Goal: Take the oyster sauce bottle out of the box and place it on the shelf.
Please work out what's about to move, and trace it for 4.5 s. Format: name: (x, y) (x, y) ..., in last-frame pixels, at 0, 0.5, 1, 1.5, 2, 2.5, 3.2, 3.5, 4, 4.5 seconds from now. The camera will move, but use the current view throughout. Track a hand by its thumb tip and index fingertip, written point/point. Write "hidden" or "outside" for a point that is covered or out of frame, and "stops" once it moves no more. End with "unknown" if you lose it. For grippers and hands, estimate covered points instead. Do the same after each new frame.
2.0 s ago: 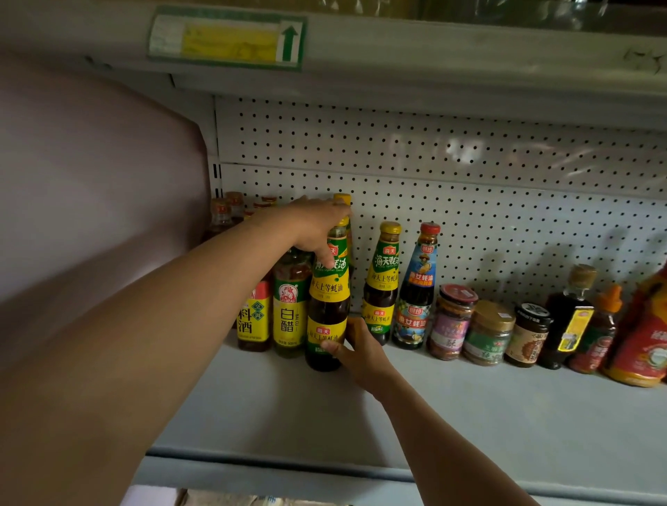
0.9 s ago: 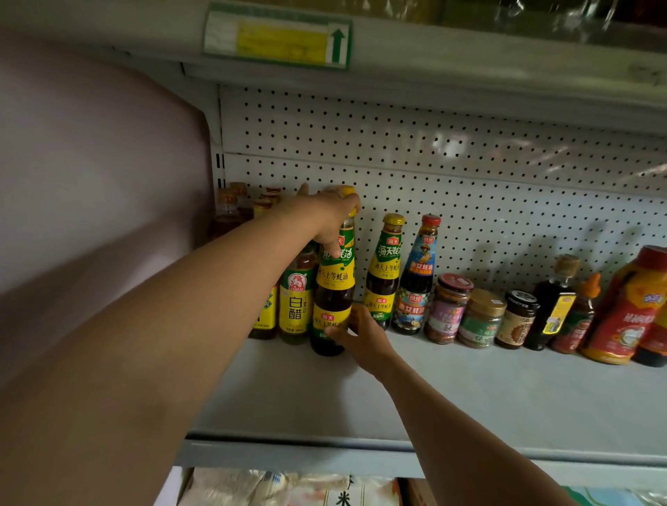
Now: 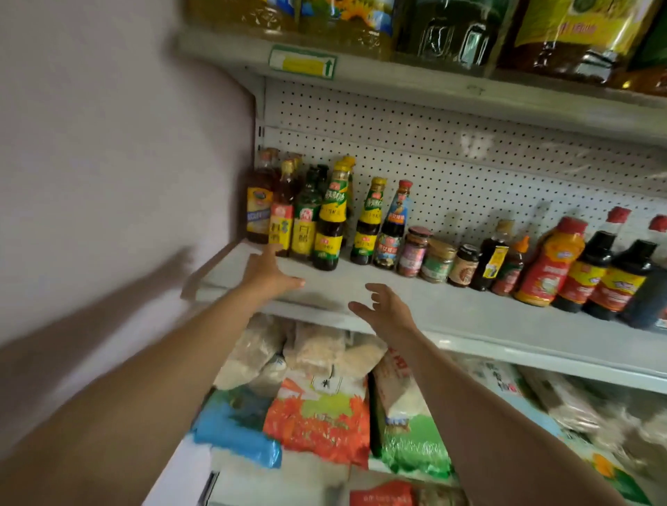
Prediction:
left hand: (310, 283)/(280, 248) (268, 486)/(244, 434) outside/(185, 505) outside outside outside outside outside outside outside
right hand: (350, 305)/(366, 288) (313, 486)/(327, 438) outside/(276, 498) outside outside outside outside outside outside outside

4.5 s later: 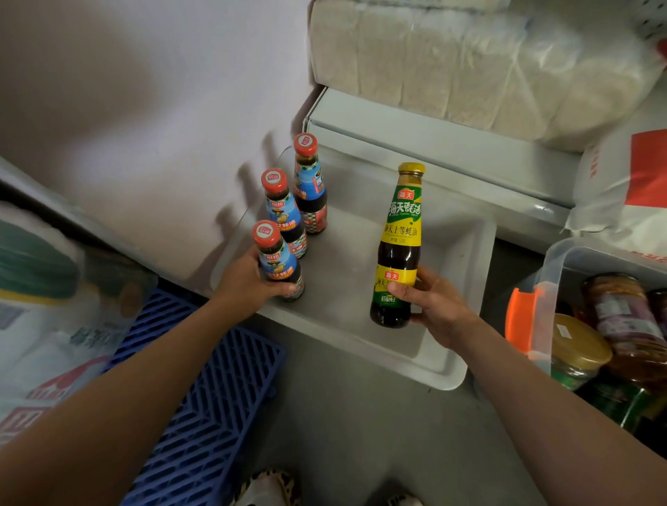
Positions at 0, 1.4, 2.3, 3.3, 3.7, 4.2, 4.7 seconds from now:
slim yellow-capped oyster sauce bottle: (399, 246) (627, 156) hidden hidden hidden hidden hidden
red-capped blue-label oyster sauce bottle: (278, 261) outside hidden hidden hidden hidden hidden
left hand: (298, 290)/(286, 252) outside/(473, 30) unknown
right hand: (388, 290)/(388, 264) (607, 261)/(551, 221) unknown

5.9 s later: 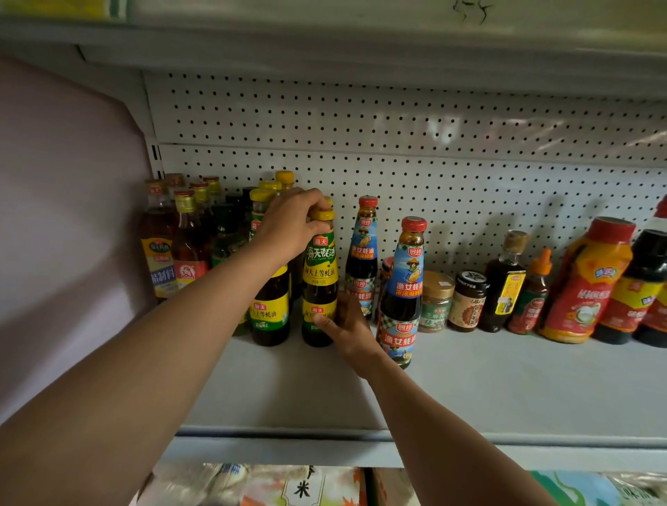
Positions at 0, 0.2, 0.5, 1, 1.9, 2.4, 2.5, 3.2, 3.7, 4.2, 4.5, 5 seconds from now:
slim yellow-capped oyster sauce bottle: (320, 280) (320, 280) (320, 280) (318, 279) (311, 267) (312, 262) stops
left hand: (328, 226)/(326, 209) (339, 218)/(328, 207) (332, 224)/(329, 200) (325, 232)/(325, 197) (315, 227)/(320, 177) (315, 224)/(322, 181) (316, 223)/(322, 180) (318, 222)/(320, 184) (319, 220)/(321, 182) (317, 223)/(322, 179) (330, 216)/(326, 182) (430, 241)/(427, 211)
right hand: (314, 317)/(328, 294) (315, 317)/(326, 294) (314, 316)/(327, 294) (315, 315)/(327, 293) (310, 301)/(321, 288) (307, 291)/(320, 277) (307, 287)/(320, 276) (313, 290)/(321, 274) (313, 287)/(323, 273) (313, 288)/(324, 273) (313, 303)/(333, 282) (406, 337)/(431, 316)

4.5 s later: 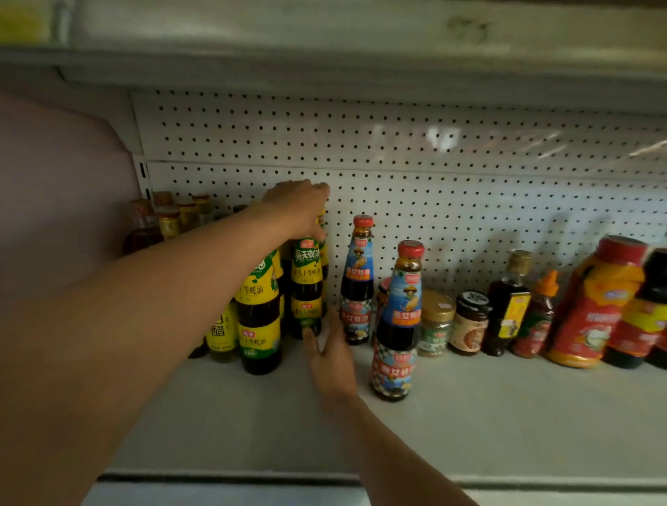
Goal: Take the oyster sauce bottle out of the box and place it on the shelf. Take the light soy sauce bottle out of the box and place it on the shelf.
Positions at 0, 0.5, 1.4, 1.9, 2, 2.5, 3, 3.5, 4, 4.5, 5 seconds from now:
red-capped blue-label oyster sauce bottle: (400, 321) (400, 323) (357, 305) stops
left hand: (323, 237)/(319, 200) (429, 269)/(426, 234) (372, 279)/(366, 222) (291, 402)/(251, 364) (270, 438)/(231, 395) outside/(143, 462) outside outside outside outside outside
right hand: (307, 328)/(328, 304) (405, 367)/(431, 343) (363, 362)/(386, 342) (333, 420)/(356, 363) (315, 451)/(334, 377) outside/(272, 421) outside outside outside outside outside

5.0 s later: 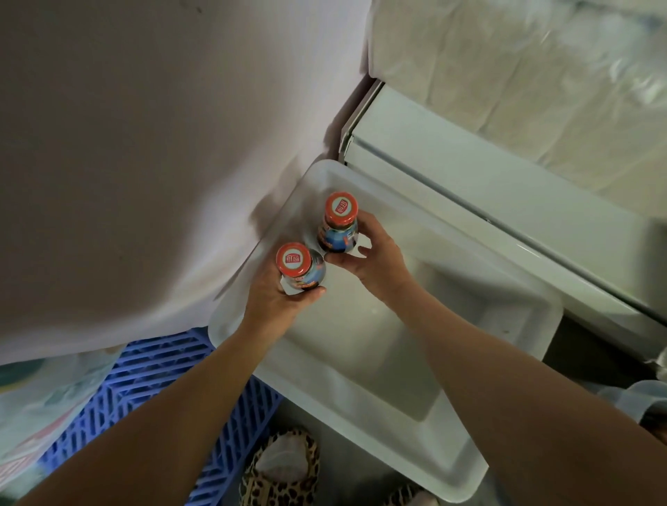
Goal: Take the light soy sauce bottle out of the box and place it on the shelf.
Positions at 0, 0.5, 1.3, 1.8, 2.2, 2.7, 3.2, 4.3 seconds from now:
red-capped blue-label oyster sauce bottle: (302, 266) (279, 300) hidden hidden hidden hidden hidden hidden
red-capped blue-label oyster sauce bottle: (339, 223) (409, 281) hidden hidden hidden hidden hidden hidden
left hand: (325, 293)/(301, 258) (325, 337)/(298, 296) unknown
right hand: (328, 259)/(343, 217) (376, 313)/(387, 279) unknown

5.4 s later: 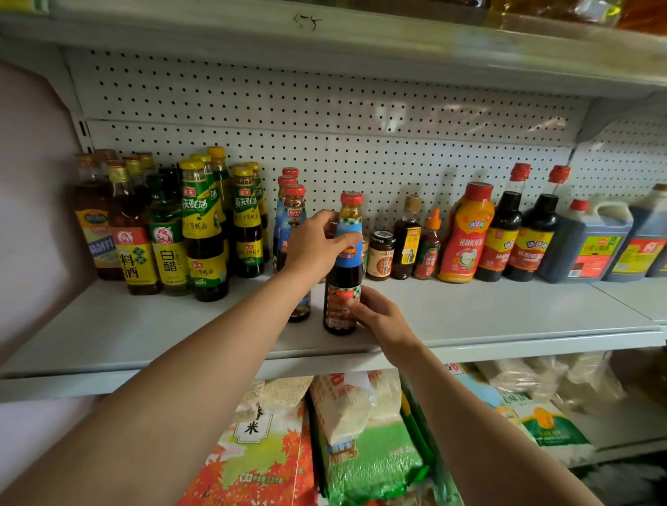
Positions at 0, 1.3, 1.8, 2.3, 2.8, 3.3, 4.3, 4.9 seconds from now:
red-capped blue-label oyster sauce bottle: (345, 264) (325, 270) (300, 273) (298, 273) (291, 271) (292, 272) (288, 254) (286, 248)
left hand: (359, 233)/(345, 223) (339, 237)/(322, 212) (309, 227)/(294, 201) (312, 176)/(307, 169) (318, 179)/(311, 169) (305, 237)/(301, 174) (293, 226)/(298, 161) (289, 222)/(296, 161)
right hand: (344, 300)/(346, 287) (327, 320)/(336, 298) (298, 322)/(319, 301) (297, 323)/(318, 305) (291, 320)/(310, 303) (291, 321)/(311, 300) (287, 299)/(303, 276) (283, 292)/(299, 273)

